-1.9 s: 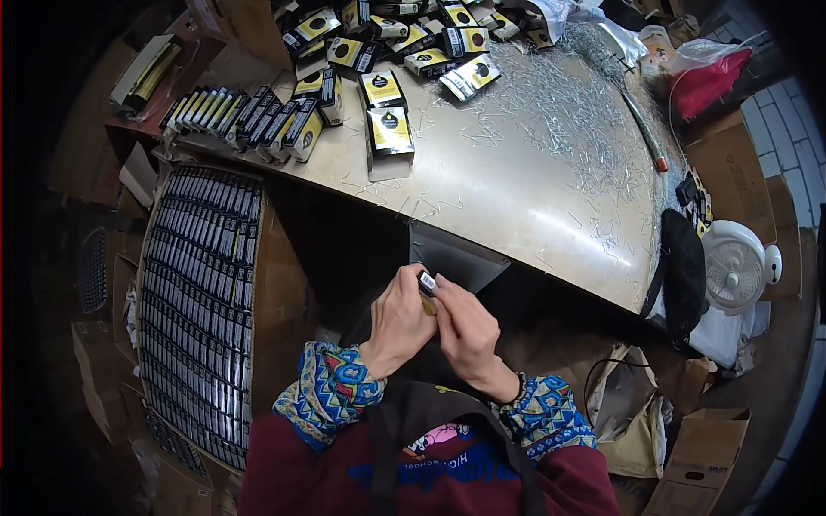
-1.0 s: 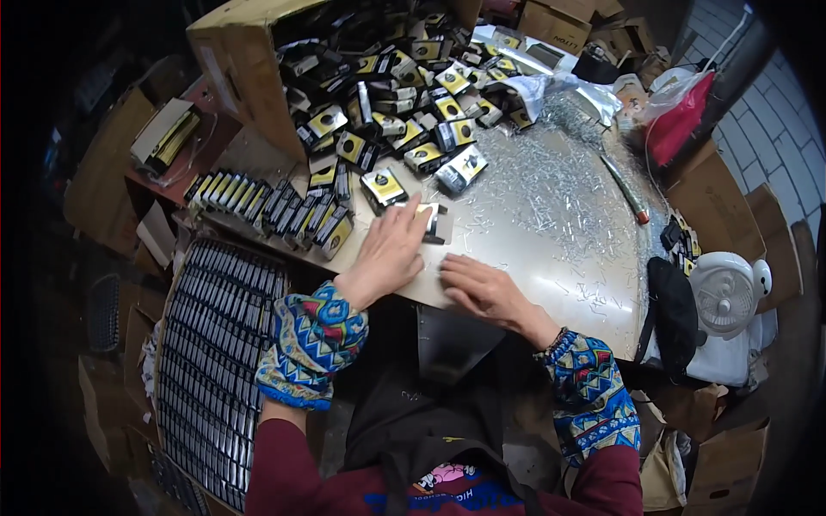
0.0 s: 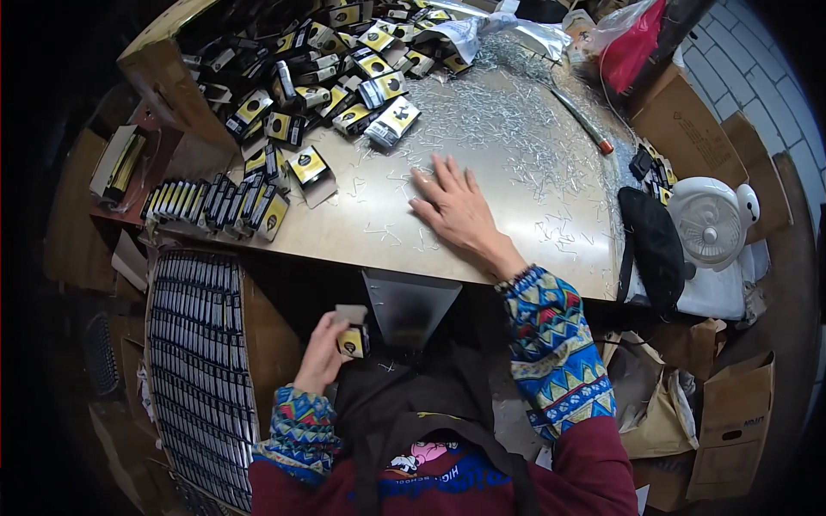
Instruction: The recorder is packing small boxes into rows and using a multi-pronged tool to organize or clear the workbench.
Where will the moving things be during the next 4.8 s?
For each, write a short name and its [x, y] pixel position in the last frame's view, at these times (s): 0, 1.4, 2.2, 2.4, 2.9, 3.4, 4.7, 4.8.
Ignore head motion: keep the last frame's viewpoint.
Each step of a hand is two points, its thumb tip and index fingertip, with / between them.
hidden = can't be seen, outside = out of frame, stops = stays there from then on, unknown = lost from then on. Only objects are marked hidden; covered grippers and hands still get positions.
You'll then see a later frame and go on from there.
black and yellow small box: [351, 335] [380, 367] [397, 334] [393, 333] [395, 328] [346, 266] [283, 213] [283, 213]
black and yellow small box: [311, 173] [311, 173] [311, 173] [311, 173] [311, 173] [311, 173] [367, 305] [364, 309]
left hand: [348, 320]/[354, 310] [396, 377]/[369, 338] [414, 347]/[380, 313] [412, 343]/[384, 308] [411, 338]/[387, 312] [361, 279]/[326, 244] [354, 282]/[366, 269] [348, 288]/[361, 276]
right hand: [420, 202]/[424, 168] [413, 364]/[404, 347] [412, 343]/[403, 327] [410, 341]/[406, 323] [408, 331]/[407, 319] [377, 239]/[379, 217] [462, 199]/[464, 173] [461, 201]/[462, 175]

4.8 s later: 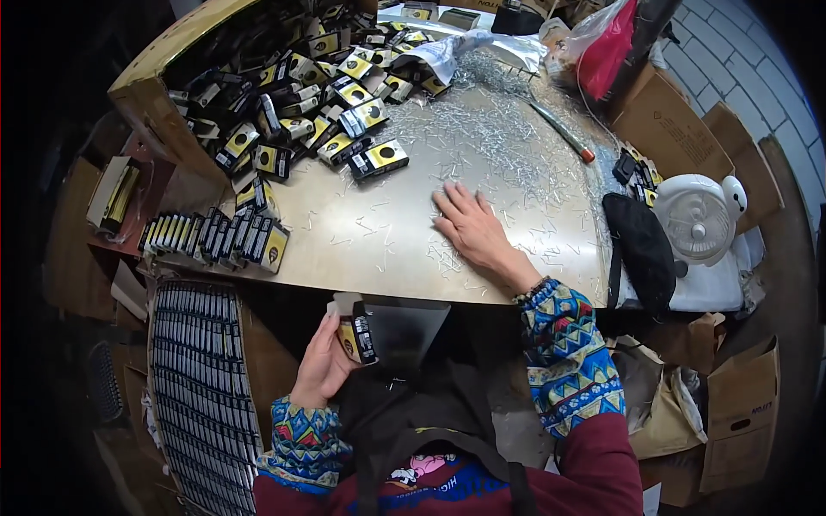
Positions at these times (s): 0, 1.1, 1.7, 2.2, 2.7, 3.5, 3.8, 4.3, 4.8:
black and yellow small box: [355, 333] [399, 390] [378, 389] [384, 358] [369, 348] [377, 346] [378, 339] [338, 294] [303, 249]
black and yellow small box: [378, 160] [378, 160] [378, 160] [378, 160] [378, 160] [378, 160] [378, 160] [384, 154] [399, 221]
loose silver metal pins: [484, 168] [460, 157] [460, 157] [460, 157] [460, 157] [460, 157] [460, 157] [485, 141] [473, 138]
left hand: [338, 314]/[351, 301] [399, 377]/[398, 367] [393, 402]/[366, 361] [404, 371]/[351, 328] [398, 358]/[355, 329] [391, 354]/[368, 329] [395, 345]/[371, 318] [387, 175]/[382, 154] [394, 240]/[377, 196]
right hand: [443, 221]/[442, 196] [423, 328]/[399, 313] [402, 376]/[392, 357] [386, 360]/[382, 342] [394, 355]/[384, 336] [391, 347]/[388, 334] [395, 343]/[388, 331] [512, 193]/[519, 175] [465, 211]/[466, 189]

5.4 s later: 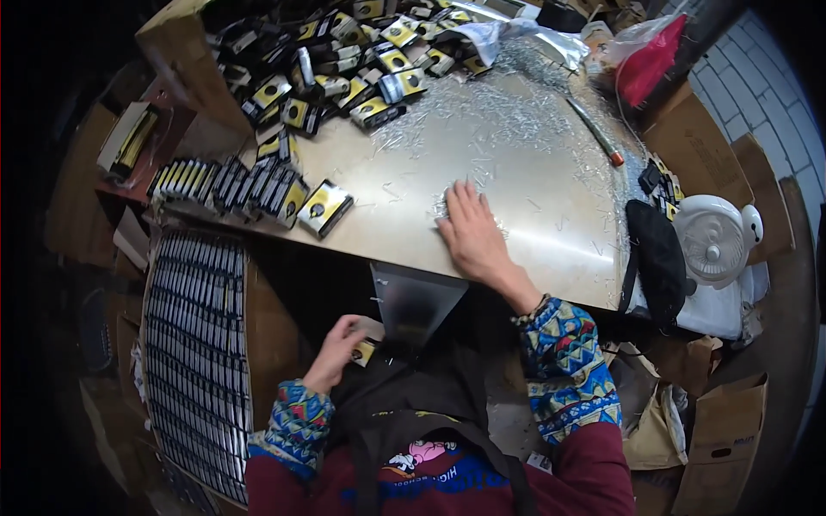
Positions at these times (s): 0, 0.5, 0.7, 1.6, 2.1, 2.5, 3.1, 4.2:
black and yellow small box: [365, 343] [401, 365] [406, 356] [391, 325] [396, 313] [403, 307] [395, 309] [415, 300]
left hand: [362, 331]/[366, 321] [404, 354]/[401, 338] [417, 367]/[397, 337] [409, 344]/[378, 300] [418, 334]/[381, 289] [420, 330]/[384, 282] [415, 324]/[381, 281] [436, 324]/[393, 265]
right hand: [441, 223]/[454, 190] [434, 307]/[416, 289] [422, 332]/[405, 321] [420, 324]/[420, 307] [432, 305]/[434, 280] [413, 325]/[408, 301] [408, 324]/[405, 303] [437, 298]/[439, 259]

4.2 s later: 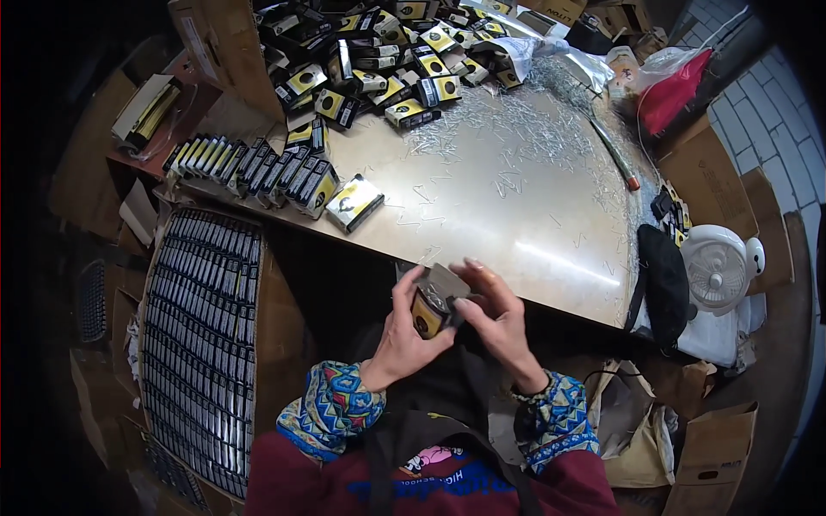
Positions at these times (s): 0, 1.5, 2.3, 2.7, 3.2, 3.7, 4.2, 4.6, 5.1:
black and yellow small box: [354, 203] [354, 203] [354, 203] [354, 203] [362, 204] [370, 188] stops
black and yellow small box: [435, 303] [425, 309] [419, 309] [401, 300] [328, 255] [349, 191] stops
black and yellow small box: [410, 114] [410, 114] [410, 114] [410, 114] [410, 114] [410, 114] [410, 114] [417, 125] [435, 102]
black and yellow small box: [319, 135] [319, 135] [319, 135] [319, 135] [319, 135] [322, 141] [357, 175] [347, 177] [335, 181]
left hand: [454, 329]/[417, 267] [434, 319]/[415, 285] [425, 314]/[407, 290] [412, 309]/[393, 286] [326, 249]/[313, 235] [328, 123]/[313, 125] [392, 147]/[386, 121] [405, 149]/[398, 121] [359, 119]/[367, 81]
right hand: [458, 303]/[463, 265] [434, 311]/[434, 296] [426, 320]/[427, 306] [408, 312]/[406, 296] [367, 228]/[376, 171] [392, 210]/[408, 167] [460, 163]/[463, 142] [495, 181]/[500, 159] [545, 201]/[553, 179]

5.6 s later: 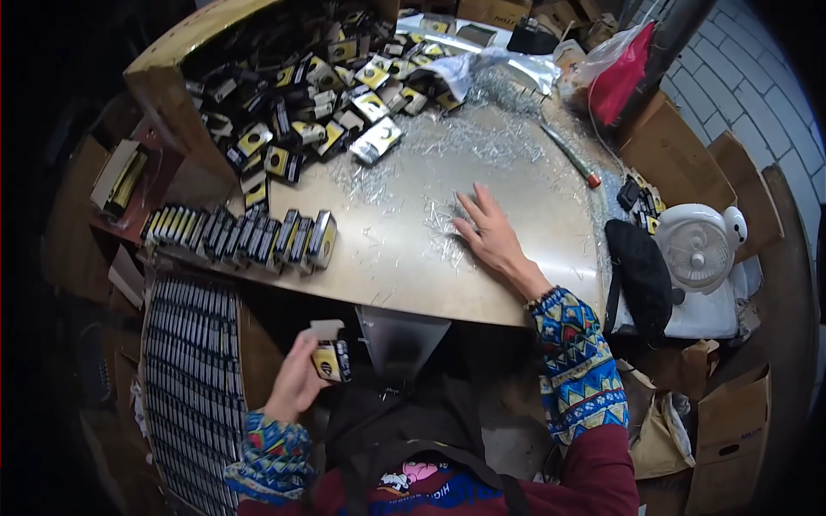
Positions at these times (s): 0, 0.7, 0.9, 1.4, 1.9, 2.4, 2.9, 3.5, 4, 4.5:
black and yellow small box: [330, 355] [398, 398] [400, 399] [388, 391] [384, 363] [389, 355] [394, 352] [363, 249] [363, 249] [350, 241]
black and yellow small box: [376, 141] [376, 141] [376, 141] [376, 141] [376, 141] [376, 141] [376, 141] [389, 135] [410, 133] [401, 326]
loose silver metal pins: [465, 161] [453, 156] [453, 156] [453, 156] [453, 156] [453, 156] [453, 156] [478, 144] [478, 157] [450, 164]
left hand: [312, 335]/[325, 325] [394, 384]/[395, 374] [396, 385]/[398, 374] [395, 407]/[374, 376] [406, 377]/[361, 346] [403, 364]/[371, 333] [404, 360]/[381, 332] [392, 156]/[377, 133] [421, 160]/[410, 117] [410, 348]/[395, 298]
right hand: [453, 228]/[455, 202] [406, 324]/[409, 281] [424, 271]/[428, 234] [403, 399]/[391, 386] [400, 381]/[394, 359] [395, 360]/[391, 343] [404, 353]/[397, 343] [388, 217]/[386, 193] [469, 213]/[469, 191] [358, 264]/[348, 210]

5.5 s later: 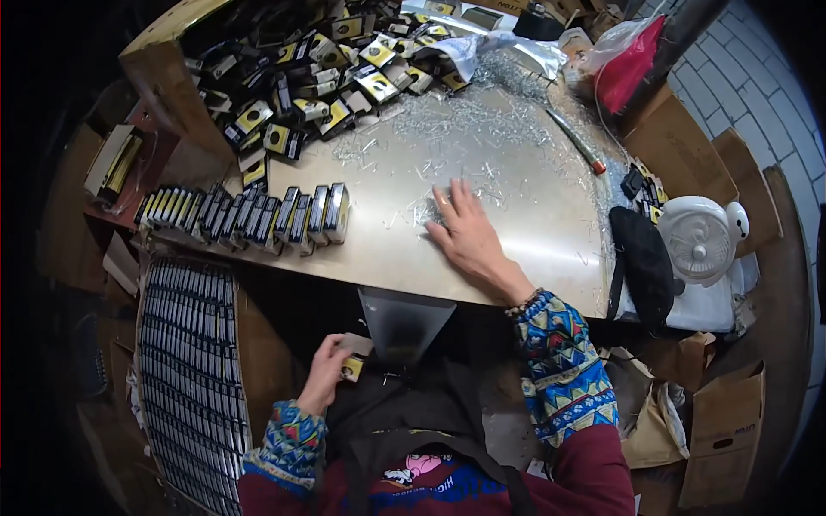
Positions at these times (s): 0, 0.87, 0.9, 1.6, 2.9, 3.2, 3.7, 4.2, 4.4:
black and yellow small box: [352, 360] [395, 381] [396, 379] [379, 357] [356, 223] stops
black and yellow small box: hidden hidden hidden hidden hidden hidden [326, 81] [318, 309] [356, 361]
loose silver metal pins: [465, 142] [444, 143] [444, 143] [444, 143] [474, 127] [489, 123] [491, 127] [490, 132] [481, 134]
left hand: [352, 348]/[354, 339] [413, 389]/[390, 359] [414, 387]/[390, 357] [401, 371]/[368, 341] [369, 189]/[359, 154] [345, 135]/[340, 110] [314, 119]/[324, 89] [293, 269]/[316, 274] [351, 349]/[355, 338]
right hand: [437, 225]/[444, 191] [437, 339]/[412, 325] [432, 342]/[410, 328] [391, 370]/[384, 352] [403, 216]/[400, 186] [440, 156]/[443, 136] [473, 212]/[468, 191] [459, 219]/[457, 189] [413, 235]/[413, 206]

